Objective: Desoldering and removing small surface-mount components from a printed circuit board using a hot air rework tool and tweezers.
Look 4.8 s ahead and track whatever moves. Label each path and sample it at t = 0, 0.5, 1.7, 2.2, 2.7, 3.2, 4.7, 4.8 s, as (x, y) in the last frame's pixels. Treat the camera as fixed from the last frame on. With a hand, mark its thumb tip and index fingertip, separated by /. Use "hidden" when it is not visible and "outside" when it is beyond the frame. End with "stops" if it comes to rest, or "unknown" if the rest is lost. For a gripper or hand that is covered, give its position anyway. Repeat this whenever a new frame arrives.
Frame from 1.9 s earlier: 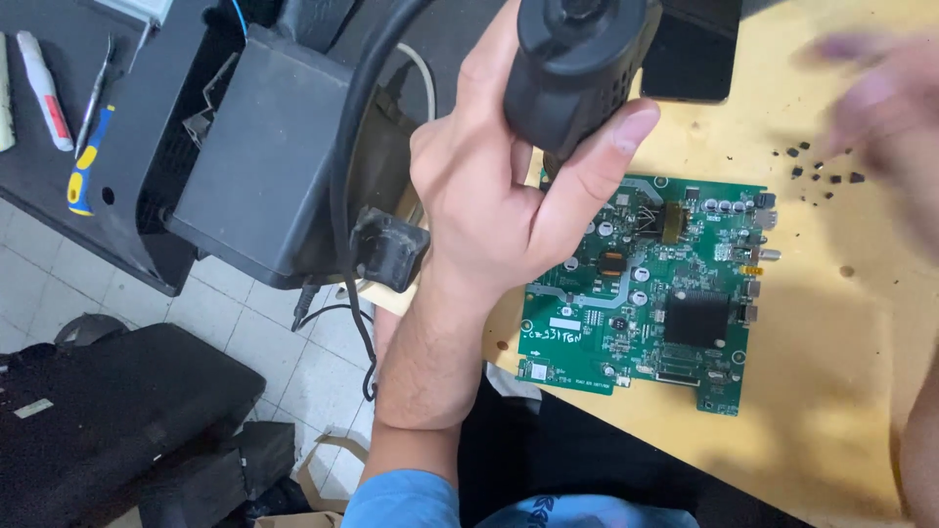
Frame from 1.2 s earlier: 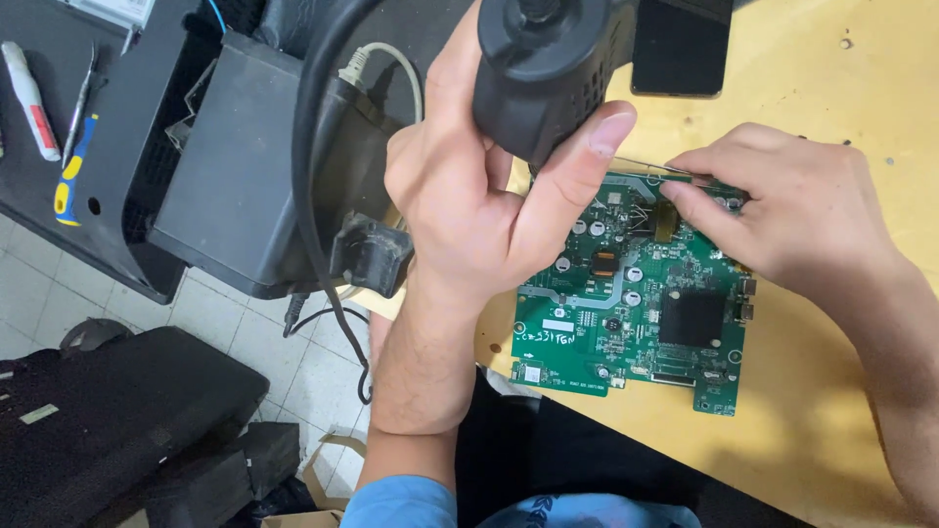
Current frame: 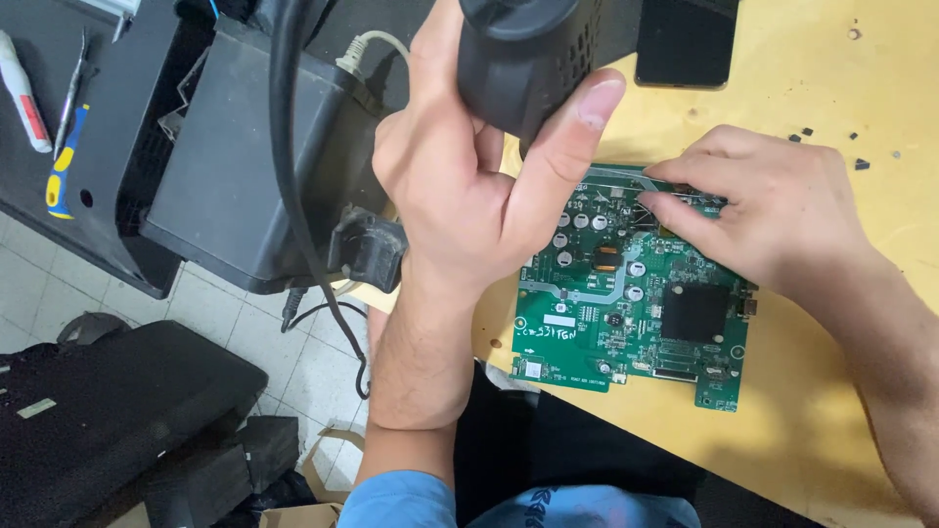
black hot air rework gun: (522, 62) (528, 62) (562, 70) (565, 71) (568, 73) (568, 75) (551, 60) (552, 60)
straight metal tweezers: (656, 180) (655, 178) (656, 178) (656, 179) (690, 167) (686, 169) (670, 175) (671, 174)
left hand: (601, 97)/outside (603, 101)/outside (628, 114)/outside (632, 117)/outside (631, 118)/outside (632, 120)/outside (618, 104)/outside (617, 105)/outside
right hand: (651, 188)/(653, 179) (647, 185)/(652, 180) (649, 178)/(655, 179) (652, 178)/(655, 180) (679, 172)/(681, 165) (679, 174)/(679, 167) (665, 182)/(675, 173) (666, 181)/(675, 172)

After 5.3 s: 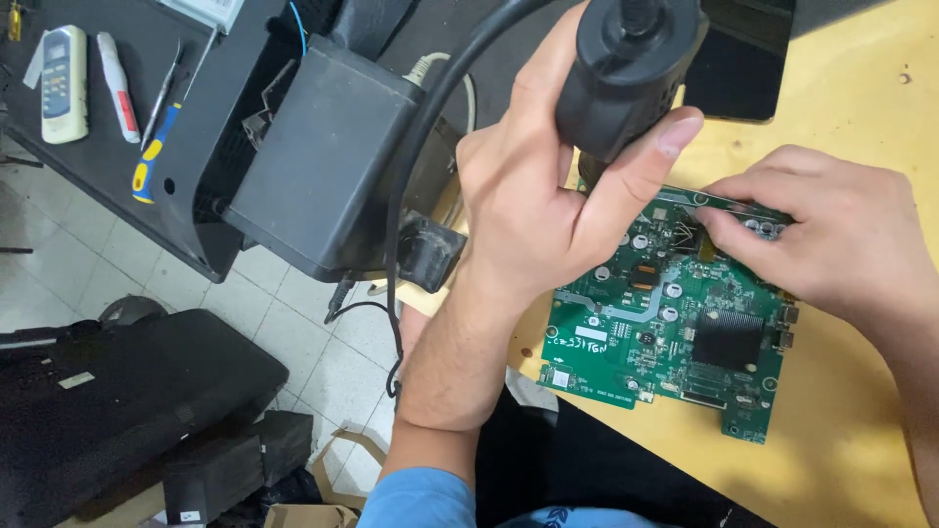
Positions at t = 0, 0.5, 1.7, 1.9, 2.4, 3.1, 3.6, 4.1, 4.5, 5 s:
black hot air rework gun: (625, 82) (623, 83) (622, 83) (627, 86) (642, 92) (644, 93) (614, 86) (606, 85) (610, 84) (616, 80)
left hand: (675, 132)/(591, 17) (677, 130)/(598, 25) (676, 133)/(595, 21) (680, 137)/(601, 23) (691, 139)/(603, 20) (694, 137)/(590, 15) (672, 128)/(576, 17) (669, 124)/(568, 18) (669, 119)/(564, 12) (672, 118)/(569, 10)
right hand: (704, 208)/(717, 195) (707, 205)/(717, 199) (708, 204)/(717, 198) (708, 203)/(718, 199) (709, 206)/(717, 200) (708, 207)/(716, 200) (699, 206)/(703, 201) (694, 202)/(697, 205) stops

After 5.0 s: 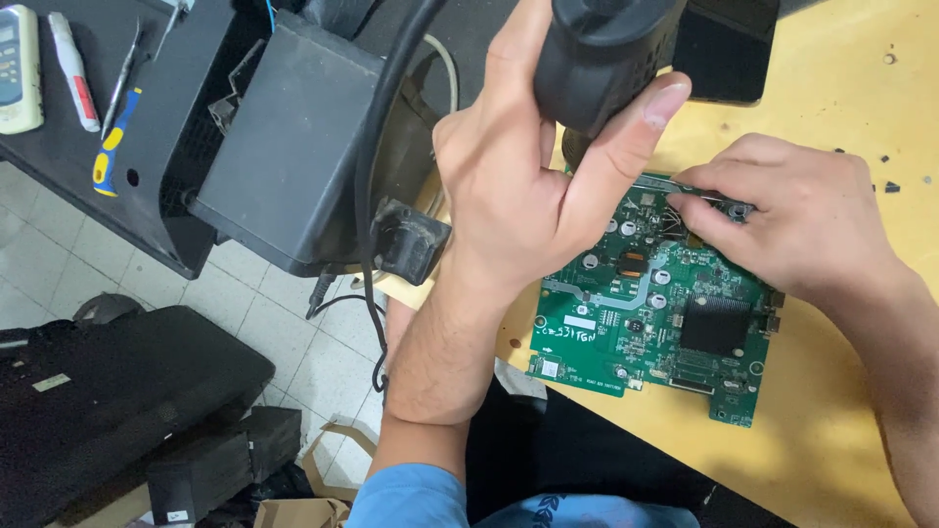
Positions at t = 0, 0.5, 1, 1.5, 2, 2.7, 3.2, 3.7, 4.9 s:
black hot air rework gun: (603, 62) (607, 61) (608, 65) (626, 70) (608, 68) (608, 79) (617, 81) (615, 49) (612, 54)
straight metal tweezers: (687, 188) (687, 186) (685, 186) (686, 186) (690, 186) (701, 175) (706, 177) (692, 183) (693, 182)
left hand: (662, 101)/outside (663, 101)/outside (667, 105)/outside (680, 116)/outside (667, 113)/outside (653, 109)/outside (656, 82)/outside (670, 97)/outside (665, 97)/outside
right hand: (681, 185)/(683, 187) (683, 185)/(683, 189) (681, 186)/(683, 188) (681, 187)/(683, 188) (682, 186)/(687, 187) (691, 188)/(674, 163) (687, 188)/(675, 177) (686, 184)/(689, 184) (689, 184)/(693, 185)

